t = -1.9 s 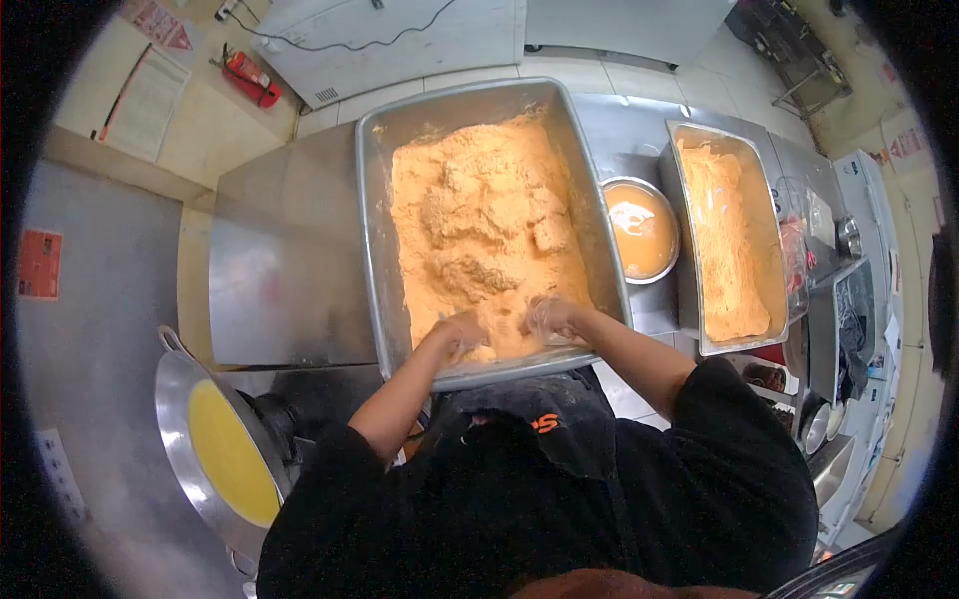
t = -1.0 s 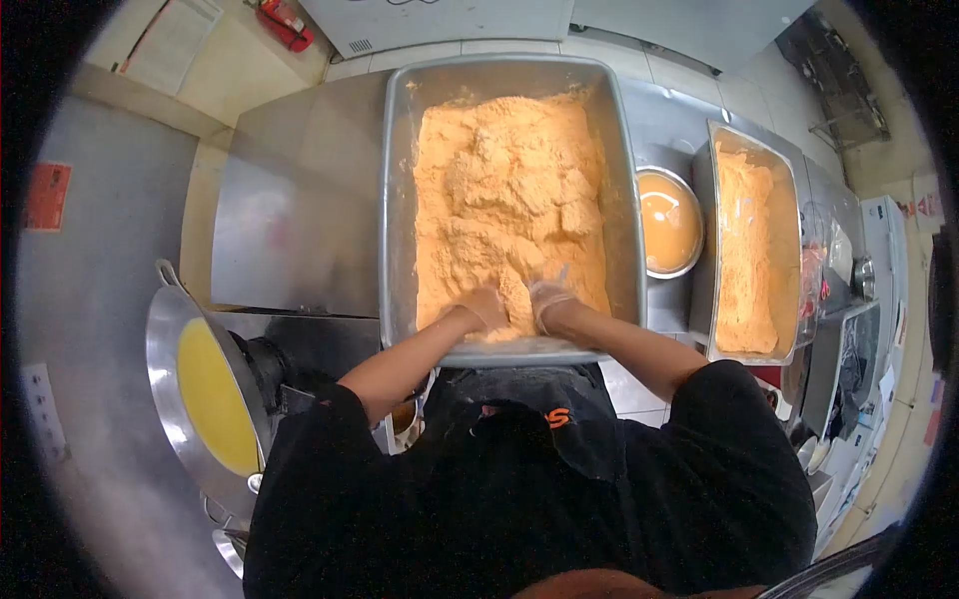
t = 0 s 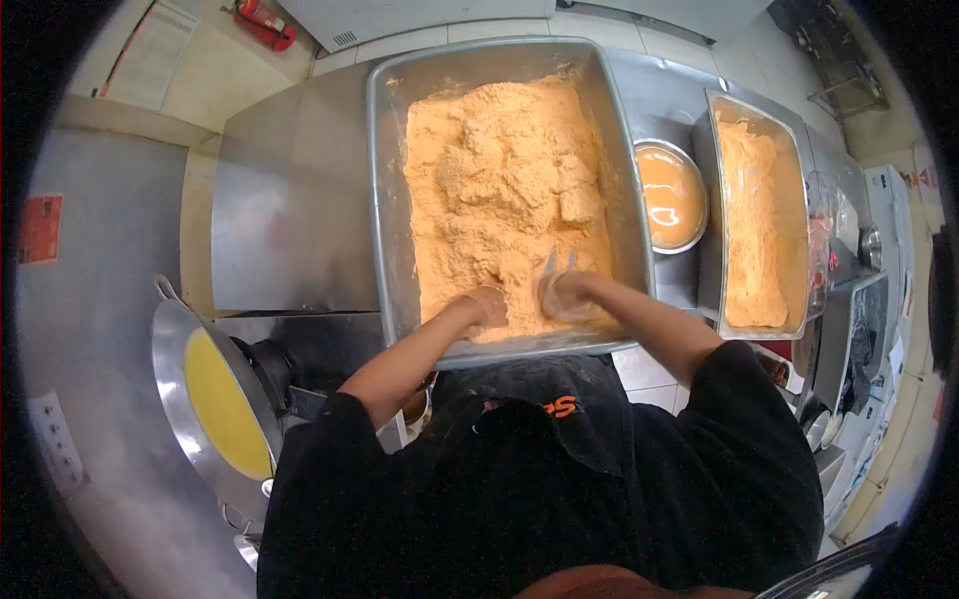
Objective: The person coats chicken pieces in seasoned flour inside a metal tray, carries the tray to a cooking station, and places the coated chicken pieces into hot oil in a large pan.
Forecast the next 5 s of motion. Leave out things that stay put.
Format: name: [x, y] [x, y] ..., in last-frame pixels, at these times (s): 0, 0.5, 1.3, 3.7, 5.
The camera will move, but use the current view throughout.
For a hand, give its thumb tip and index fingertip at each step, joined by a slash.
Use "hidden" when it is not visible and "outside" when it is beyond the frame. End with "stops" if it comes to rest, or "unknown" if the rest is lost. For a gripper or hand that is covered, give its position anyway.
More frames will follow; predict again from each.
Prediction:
left hand: [499, 326]/[494, 314] [479, 320]/[484, 297] [487, 308]/[484, 295] [490, 175]/[481, 176] [476, 252]/[460, 255]
right hand: [556, 311]/[548, 296] [545, 310]/[548, 300] [554, 314]/[553, 306] [525, 164]/[532, 144] [549, 240]/[554, 237]

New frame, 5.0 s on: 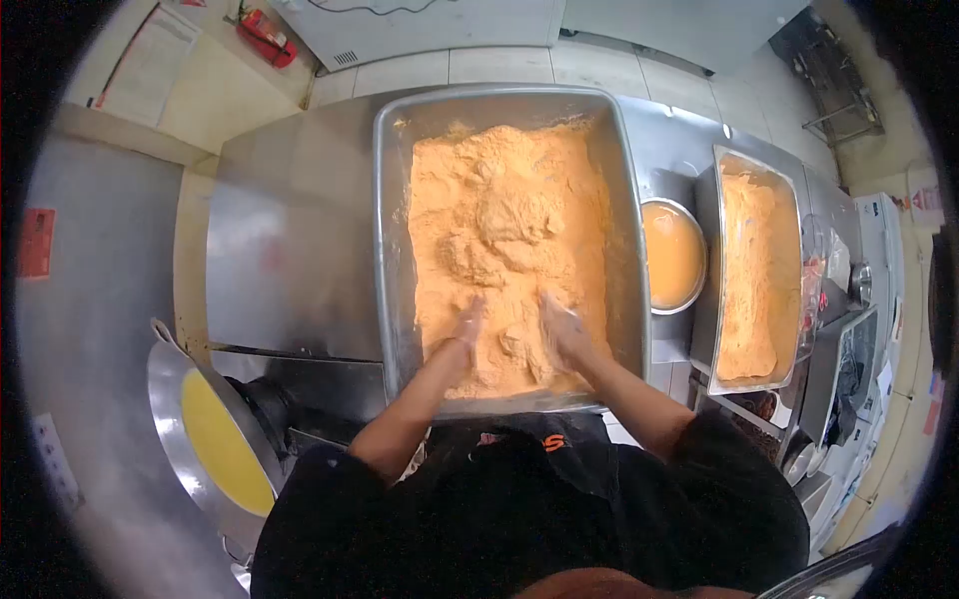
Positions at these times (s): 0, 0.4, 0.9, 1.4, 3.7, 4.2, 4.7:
heap of floured chicken pieces: [506, 247] [510, 269] [508, 249] [508, 247] [516, 242] [505, 265] [512, 252]
left hand: [478, 304]/[460, 303] [483, 336]/[477, 339] [466, 221]/[440, 215] [480, 180]/[473, 161] [444, 211]/[453, 214] [503, 203]/[486, 182] [462, 248]/[466, 260]
right hand: [552, 299]/[556, 293] [562, 348]/[559, 338] [565, 233]/[565, 212] [539, 171]/[544, 174] [560, 210]/[553, 179] [535, 192]/[537, 191] [561, 276]/[569, 251]

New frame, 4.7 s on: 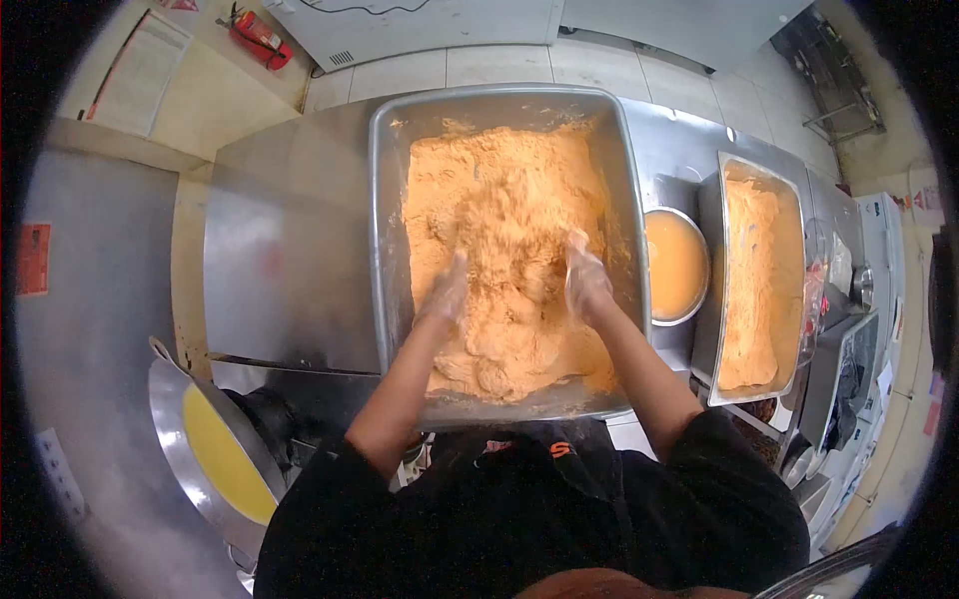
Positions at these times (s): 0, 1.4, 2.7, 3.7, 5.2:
heap of floured chicken pieces: [512, 262] [498, 259] [504, 289] [476, 317] [476, 317]
left hand: [461, 260]/[465, 270] [477, 206]/[463, 198] [471, 267]/[487, 276] [539, 556]/[538, 556] outside
right hand: [562, 287]/[570, 261] [517, 197]/[517, 193] [548, 276]/[536, 263] [659, 463]/[654, 453] outside

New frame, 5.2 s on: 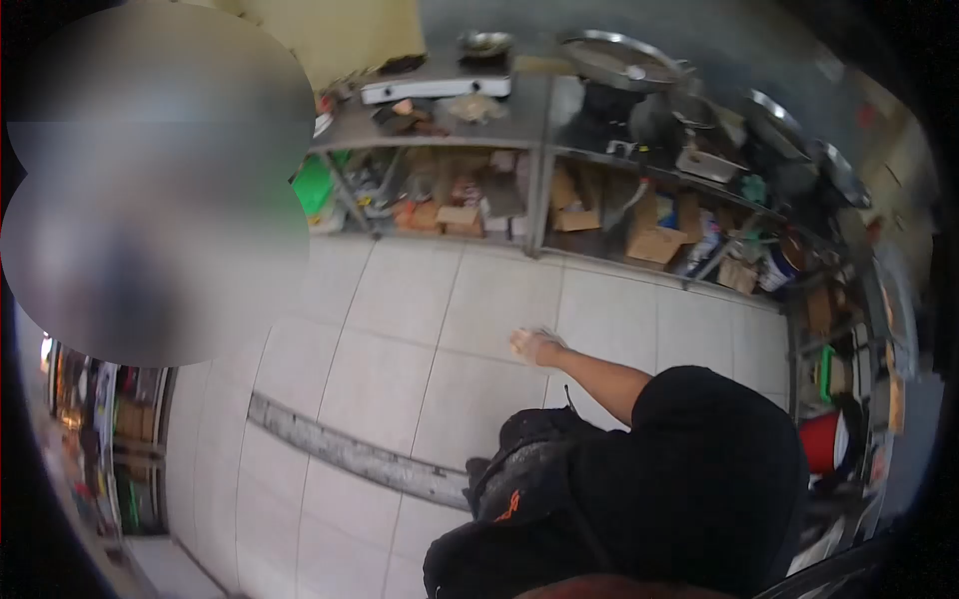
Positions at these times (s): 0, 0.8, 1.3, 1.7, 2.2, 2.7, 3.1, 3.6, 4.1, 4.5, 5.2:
round wire strainer with long handle: [692, 111] [692, 111] [692, 111] [700, 125] [699, 107] [748, 117] [785, 129] [828, 147] stops
left hand: [410, 503]/[416, 506] [382, 384]/[385, 386] [450, 267]/[449, 272] [513, 189]/[511, 195] [539, 198]/[539, 201] [662, 190]/[659, 194] [720, 237]/[716, 241] [834, 265]/[832, 264] [879, 265]/[873, 262] [881, 276]/[877, 270] [899, 297]/[889, 292]
right hand: [519, 354]/[519, 348] [646, 363]/[651, 363] [717, 149]/[715, 147] [712, 175]/[708, 173] [714, 143]/[713, 142] [781, 277]/[778, 275] [827, 327]/[821, 331] [884, 331]/[879, 335] [895, 341]/[891, 347] [894, 339]/[893, 338] [917, 332]/[915, 332]

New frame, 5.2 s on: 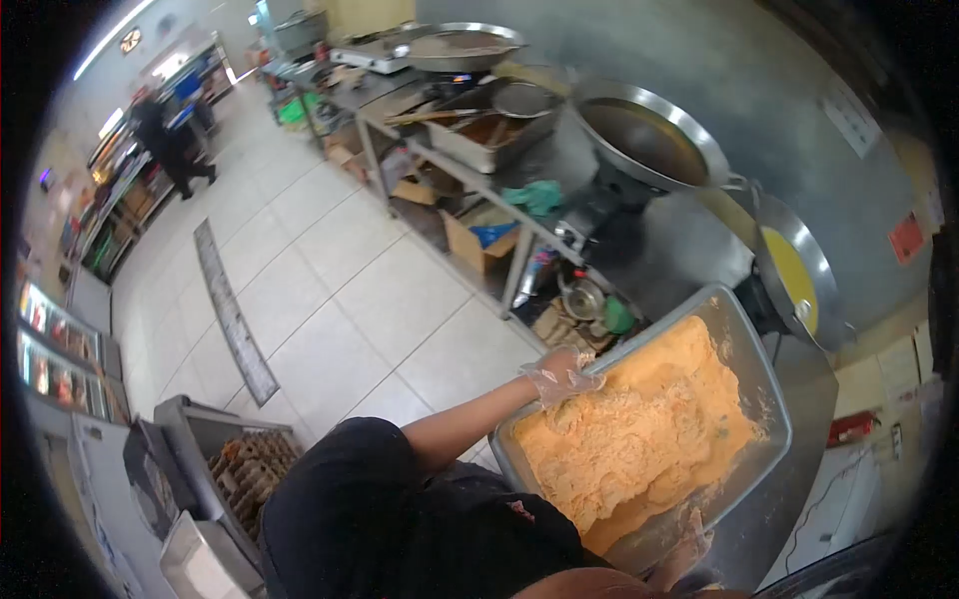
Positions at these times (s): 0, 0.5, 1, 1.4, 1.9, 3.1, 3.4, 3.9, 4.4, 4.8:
large grey tray of seasoned flour: [641, 434] [440, 314] [319, 226] [329, 155] [357, 131] [370, 123] stops
heap of floured chicken pieces: [622, 446] [622, 446] [622, 446] [622, 446] [622, 446] [622, 446] [622, 446] [371, 120] [366, 121] [374, 126]
left hand: [611, 382]/[596, 365] [343, 297]/[334, 294] [264, 233]/[258, 242] [278, 143]/[272, 153] [321, 109]/[318, 117] [332, 98]/[332, 103] [330, 104]/[332, 103] [341, 136]/[341, 142] [328, 142]/[337, 142] [328, 158]/[334, 158]
right hand: [700, 513]/[701, 510] [540, 349]/[552, 348] [373, 188]/[389, 192] [378, 149]/[386, 155] [396, 131]/[399, 135] [400, 129]/[411, 131] [404, 110]/[413, 115] [345, 154]/[353, 159] [357, 141]/[378, 142] [359, 152]/[361, 158]

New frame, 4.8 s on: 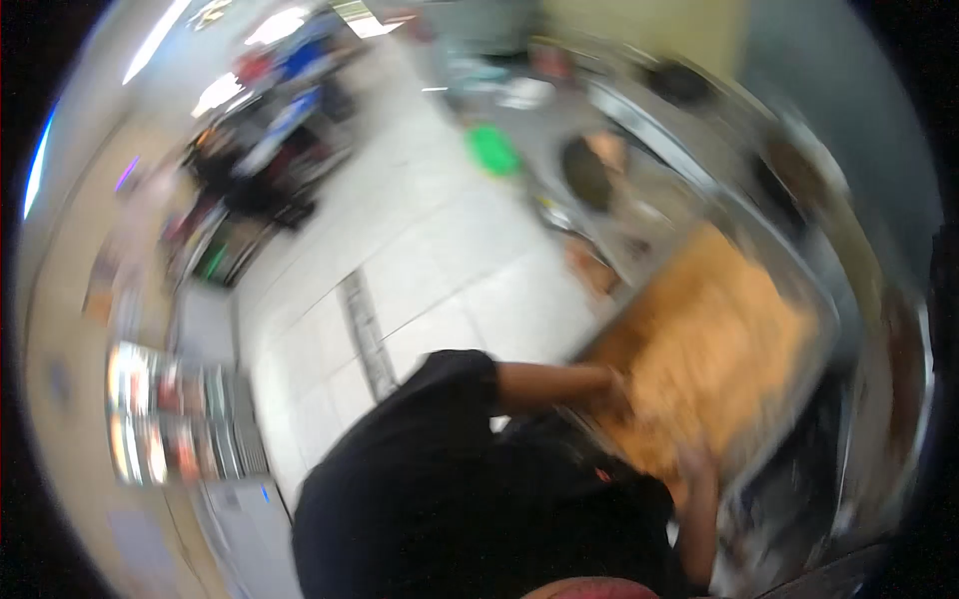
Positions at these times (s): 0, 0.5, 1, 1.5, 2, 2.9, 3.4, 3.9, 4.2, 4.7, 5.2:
heap of floured chicken pieces: [697, 359] [698, 364] [686, 349] [709, 354] [745, 356] stops
flour-coated chicken piece: hidden hidden hidden hidden [639, 367] [630, 370] [633, 366] [635, 377] [645, 370] [681, 368] [708, 378]
flour-coated chicken piece: hidden hidden hidden hidden [672, 402] [662, 415] [680, 425] [675, 420] [690, 419] [722, 411] [728, 417]
left hand: [611, 421]/[617, 403] [623, 421]/[620, 403] [612, 415]/[612, 395] [615, 414]/[607, 400] [619, 408]/[612, 394] [599, 403]/[599, 395] [610, 384]/[608, 373] [635, 391]/[636, 376] [649, 390]/[645, 376] [681, 395]/[679, 376] [707, 404]/[706, 387]
right hand: [667, 430]/[666, 427] [735, 417]/[724, 422] [667, 433]/[671, 436] [651, 435]/[654, 427] [649, 435]/[653, 426] [648, 443]/[650, 432] [670, 441]/[684, 433] [673, 439]/[684, 418] [679, 444]/[684, 431] [714, 424]/[716, 413] [707, 431]/[717, 411]

